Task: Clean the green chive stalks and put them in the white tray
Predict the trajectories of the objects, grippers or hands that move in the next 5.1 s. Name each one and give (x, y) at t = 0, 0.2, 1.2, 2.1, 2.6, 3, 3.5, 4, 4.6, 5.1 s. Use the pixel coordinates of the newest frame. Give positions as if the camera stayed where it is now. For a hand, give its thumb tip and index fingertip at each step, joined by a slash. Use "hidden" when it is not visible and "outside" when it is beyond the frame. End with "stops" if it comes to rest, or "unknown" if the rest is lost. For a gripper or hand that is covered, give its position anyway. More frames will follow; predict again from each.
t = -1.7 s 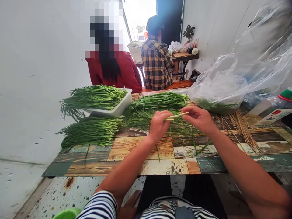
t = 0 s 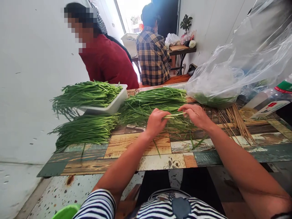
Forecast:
small bunch of green chive stalks: (166, 117) (168, 119) (167, 119) (167, 119) (169, 119) (159, 112) (164, 118) stops
left hand: (169, 116)/(171, 116) (170, 118)/(173, 118) (168, 115)/(170, 114) (166, 115)/(172, 112) (171, 115)/(172, 115) (162, 109)/(164, 107) (168, 115)/(170, 114) (172, 117)/(174, 115) (169, 118)/(172, 117) (171, 117)/(174, 117)
right hand: (185, 107)/(179, 112) (176, 115)/(178, 121) (186, 105)/(192, 114) (184, 104)/(195, 110) (184, 104)/(184, 111) (181, 120)/(180, 122) (180, 120)/(181, 122) (178, 113)/(179, 115) (178, 109)/(183, 115) (177, 114)/(178, 118)

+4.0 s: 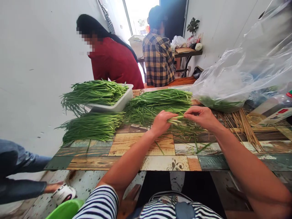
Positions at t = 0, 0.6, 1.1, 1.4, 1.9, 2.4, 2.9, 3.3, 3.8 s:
small bunch of green chive stalks: (171, 120) (170, 119) (170, 119) (169, 119) (157, 109) (157, 108) (169, 118) stops
left hand: (176, 118)/(179, 117) (174, 119)/(177, 118) (176, 119)/(179, 119) (178, 118)/(178, 123) (160, 101)/(164, 104) (166, 105)/(167, 104) (175, 116)/(178, 117) (173, 116)/(174, 116) (176, 116)/(178, 117)
right hand: (183, 115)/(184, 116) (184, 111)/(189, 117) (182, 116)/(182, 120) (186, 114)/(185, 117) (191, 115)/(201, 121) (191, 110)/(189, 110) (179, 116)/(178, 116) (191, 112)/(201, 118) (184, 109)/(182, 111)

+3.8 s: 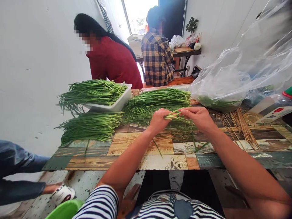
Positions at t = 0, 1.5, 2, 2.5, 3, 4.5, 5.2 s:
small bunch of green chive stalks: (167, 116) (164, 114) (170, 119) (170, 119) (169, 118) (169, 117) (163, 111)
left hand: (174, 116)/(176, 116) (170, 113)/(171, 113) (174, 117)/(178, 114) (173, 119)/(177, 120) (173, 117)/(175, 118) (173, 116)/(176, 116) (168, 108)/(170, 109)
right hand: (183, 109)/(180, 111) (184, 119)/(188, 120) (183, 114)/(184, 119) (182, 120)/(183, 122) (185, 112)/(183, 111) (182, 109)/(186, 116) (190, 114)/(191, 116)

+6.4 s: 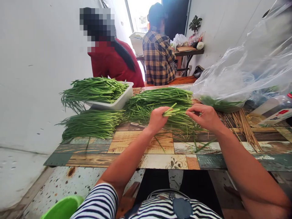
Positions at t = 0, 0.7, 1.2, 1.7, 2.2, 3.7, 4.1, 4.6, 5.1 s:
small bunch of green chive stalks: (166, 113) (168, 115) (168, 116) (171, 118) (171, 117) (169, 115) (173, 120) (167, 110) (173, 119)
left hand: (169, 110)/(173, 111) (173, 114)/(176, 112) (173, 117)/(175, 109) (177, 118)/(180, 117) (176, 118)/(177, 117) (175, 117)/(175, 117) (175, 118)/(178, 119) (173, 108)/(174, 108) (175, 118)/(179, 118)
right hand: (187, 112)/(187, 115) (188, 113)/(187, 115) (188, 113)/(187, 115) (181, 115)/(179, 117) (202, 104)/(204, 107) (195, 100)/(196, 113) (189, 107)/(190, 117) (188, 118)/(190, 121) (184, 114)/(184, 117)

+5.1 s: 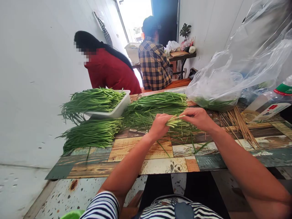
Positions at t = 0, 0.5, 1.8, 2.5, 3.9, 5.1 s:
small bunch of green chive stalks: (170, 122) (166, 119) (162, 114) (168, 119) (162, 114) (169, 121)
left hand: (172, 121)/(176, 121) (172, 119)/(170, 126) (170, 115)/(169, 115) (174, 120)/(174, 121) (169, 114)/(169, 114) (175, 122)/(173, 125)
right hand: (179, 117)/(180, 120) (179, 114)/(183, 118) (185, 120)/(185, 121) (179, 119)/(177, 117) (182, 122)/(183, 123) (182, 121)/(181, 121)

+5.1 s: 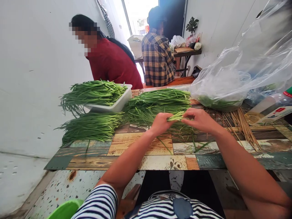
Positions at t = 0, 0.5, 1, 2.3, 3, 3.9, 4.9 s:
left hand: (177, 120)/(175, 122) (176, 119)/(174, 122) (172, 115)/(173, 115) (175, 118)/(177, 119) (177, 118)/(176, 120) (176, 119)/(176, 119) (175, 117)/(176, 116)
right hand: (184, 119)/(183, 119) (181, 118)/(181, 122) (184, 119)/(188, 123) (183, 115)/(188, 120) (181, 117)/(182, 120) (184, 111)/(185, 119) (182, 113)/(183, 115)

